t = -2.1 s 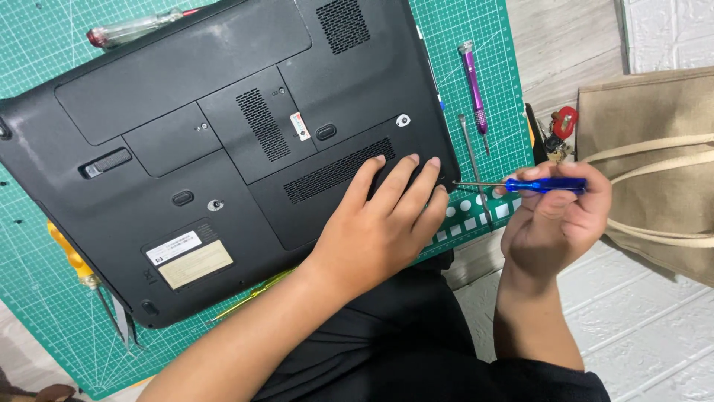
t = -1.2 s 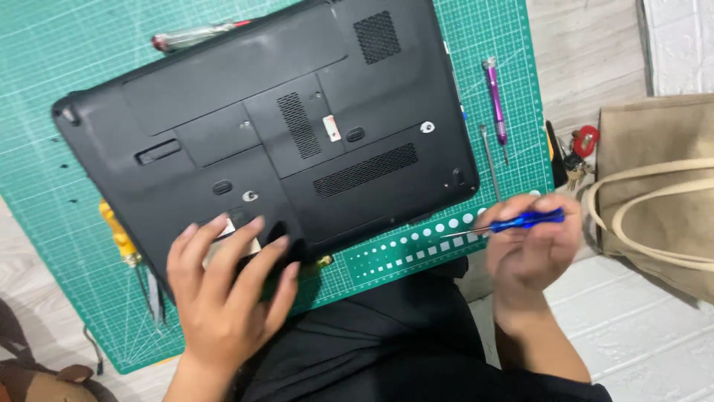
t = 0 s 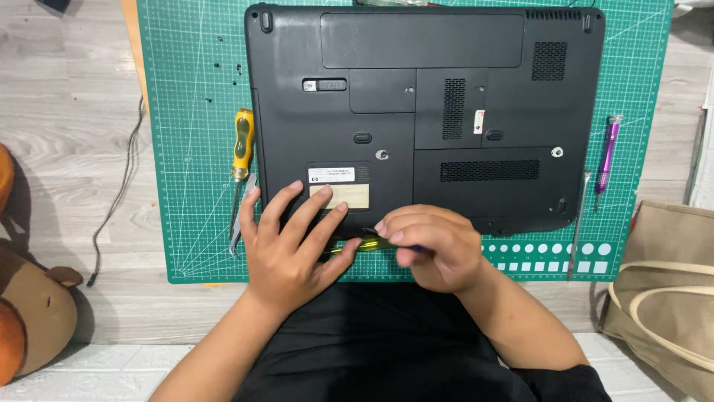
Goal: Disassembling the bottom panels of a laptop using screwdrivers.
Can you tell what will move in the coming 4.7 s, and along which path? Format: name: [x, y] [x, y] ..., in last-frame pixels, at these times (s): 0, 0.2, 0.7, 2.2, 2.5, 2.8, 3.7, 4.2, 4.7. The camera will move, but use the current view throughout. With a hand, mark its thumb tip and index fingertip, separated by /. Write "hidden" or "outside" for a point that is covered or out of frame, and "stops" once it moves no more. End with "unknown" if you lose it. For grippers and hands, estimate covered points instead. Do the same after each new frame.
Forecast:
blue-handled screwdriver: [404, 245] [395, 242] [368, 234] hidden hidden hidden hidden [362, 260] hidden
left hand: [354, 232]/[342, 201] [353, 232]/[343, 203] [376, 251]/[370, 224] [341, 244]/[374, 222] [364, 251]/[365, 239] [342, 263]/[369, 247] [371, 278]/[358, 266] [358, 255]/[361, 256] [355, 266]/[377, 255]
right hand: [389, 261]/[396, 239] [369, 257]/[376, 245] [377, 254]/[365, 245] [377, 225]/[391, 246] [369, 238]/[381, 257] [366, 278]/[357, 269] [348, 305]/[359, 288] [372, 296]/[358, 278] [390, 295]/[375, 288]

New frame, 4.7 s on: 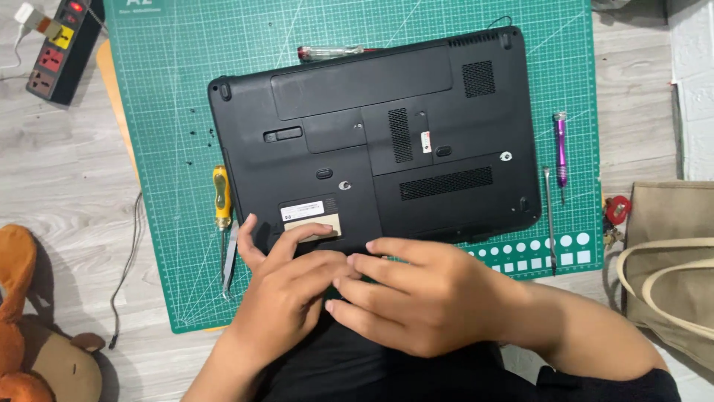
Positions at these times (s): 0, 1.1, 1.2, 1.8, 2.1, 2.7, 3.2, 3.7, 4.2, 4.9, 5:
blue-handled screwdriver: hidden [348, 277] [346, 278] [338, 275] [341, 285] [339, 264] [396, 299] [535, 229] [525, 232] [488, 245] [490, 245]
left hand: [333, 284]/[352, 272] [352, 272]/[342, 278] [350, 271]/[340, 278] [334, 275]/[344, 275] [323, 281]/[345, 288] [324, 264]/[351, 265] [318, 240]/[332, 220] [282, 240]/[284, 232] [344, 236]/[347, 235] stops
right hand: [352, 304]/[337, 300] [341, 287]/[353, 291] [339, 287]/[348, 289] [345, 314]/[325, 304] [333, 334]/[317, 315] [330, 299]/[330, 285] [383, 302]/[368, 288] [577, 234]/[579, 211] [565, 248]/[571, 227] [491, 260]/[490, 259] [498, 258]/[502, 261]

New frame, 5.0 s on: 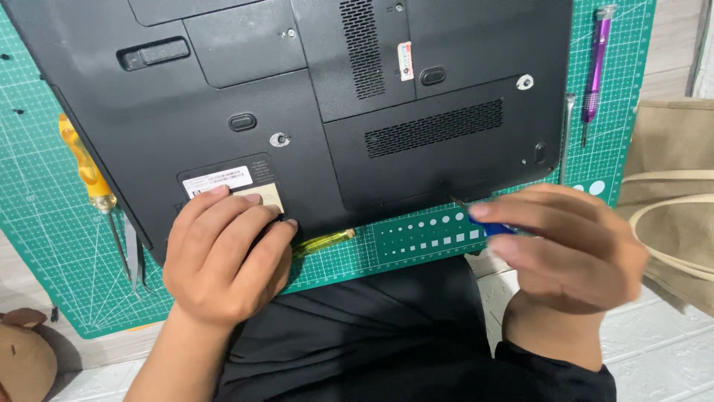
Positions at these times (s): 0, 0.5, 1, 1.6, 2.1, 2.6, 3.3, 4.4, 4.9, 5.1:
blue-handled screwdriver: [489, 223] [510, 227] [492, 245] [488, 218] [486, 213] [480, 221] [479, 223] hidden [465, 204] [467, 205]
left hand: [286, 216]/[289, 218] [489, 240]/[496, 208] [465, 231]/[470, 226] [468, 220]/[471, 212] [469, 219]/[467, 204] [455, 219]/[474, 204] [452, 212]/[474, 203] [443, 205]/[466, 178] [456, 212]/[480, 185] [459, 211]/[466, 192]
right hand: [498, 243]/[502, 244] [465, 248]/[545, 226] [485, 230]/[483, 234] [494, 239]/[522, 218] [477, 236]/[525, 227] [531, 221]/[542, 219] [469, 257]/[536, 239] [523, 185]/[535, 196] [519, 199]/[530, 188] [484, 204]/[525, 223]

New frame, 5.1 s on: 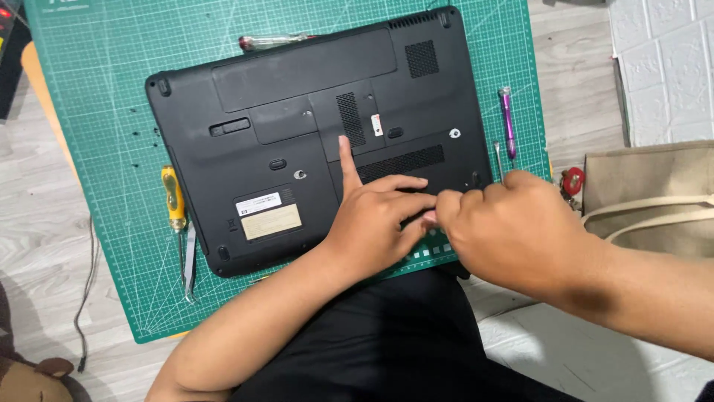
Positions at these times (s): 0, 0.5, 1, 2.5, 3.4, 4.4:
blue-handled screwdriver: [434, 209] [437, 210] hidden [449, 233] [543, 197] [452, 160]
black vented laptop cover panel: [413, 168] [413, 168] [413, 168] [413, 168] [413, 168] [412, 193]
left hand: [431, 217]/[434, 203] [437, 222]/[435, 202] [428, 213]/[435, 206] [426, 224]/[437, 197] [413, 163]/[380, 78] [306, 182]/[309, 121]
right hand: [446, 209]/[474, 218] [444, 209]/[473, 202] [463, 196]/[474, 204] [444, 242]/[442, 222] [562, 203]/[563, 185] [468, 213]/[454, 158]

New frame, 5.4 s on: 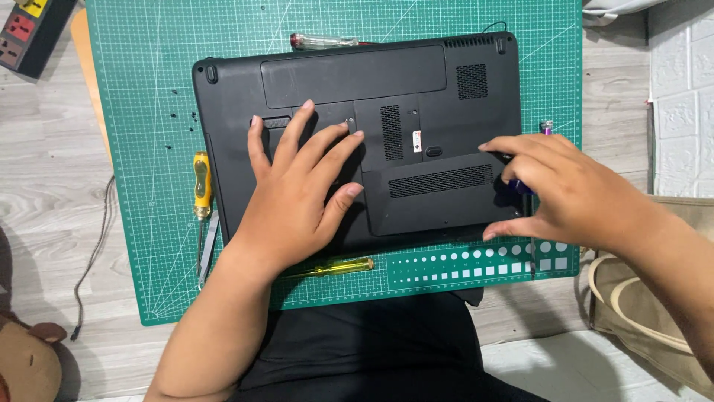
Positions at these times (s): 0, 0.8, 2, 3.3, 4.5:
blue-handled screwdriver: [519, 184] [532, 204] [529, 188] [505, 205] [503, 196]
left hand: [359, 185]/[356, 135] [362, 188]/[357, 140] [360, 197]/[364, 160] [368, 206]/[368, 172] [380, 227]/[384, 160]
right hand: [492, 244]/[514, 186] [479, 235]/[517, 206] [484, 223]/[515, 191] [461, 232]/[497, 208] [459, 225]/[499, 195]

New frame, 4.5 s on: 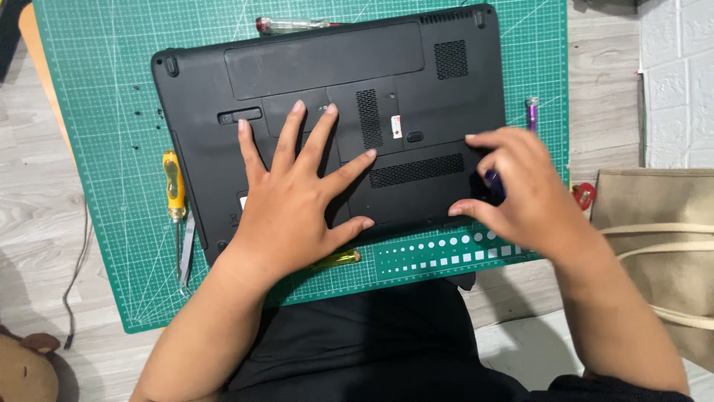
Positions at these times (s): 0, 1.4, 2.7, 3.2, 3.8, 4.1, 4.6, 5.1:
blue-handled screwdriver: [494, 182] [579, 144] [544, 144] [524, 148] [514, 149] [532, 145] [518, 137] hidden
black vented laptop cover panel: [424, 184] [451, 187] stops
left hand: [369, 221]/[369, 151] [442, 234]/[491, 193] [444, 231]/[488, 192] [447, 230]/[486, 191] [508, 175]/[525, 129] [517, 154]/[528, 137] [516, 148]/[522, 126] [499, 156]/[519, 144]
right hand: [450, 215]/[489, 182] [614, 147]/[612, 122] [582, 153]/[568, 135] [523, 149]/[532, 132] [524, 108]/[561, 153] [524, 152]/[558, 116] [539, 133]/[537, 111] [568, 126]/[570, 132]

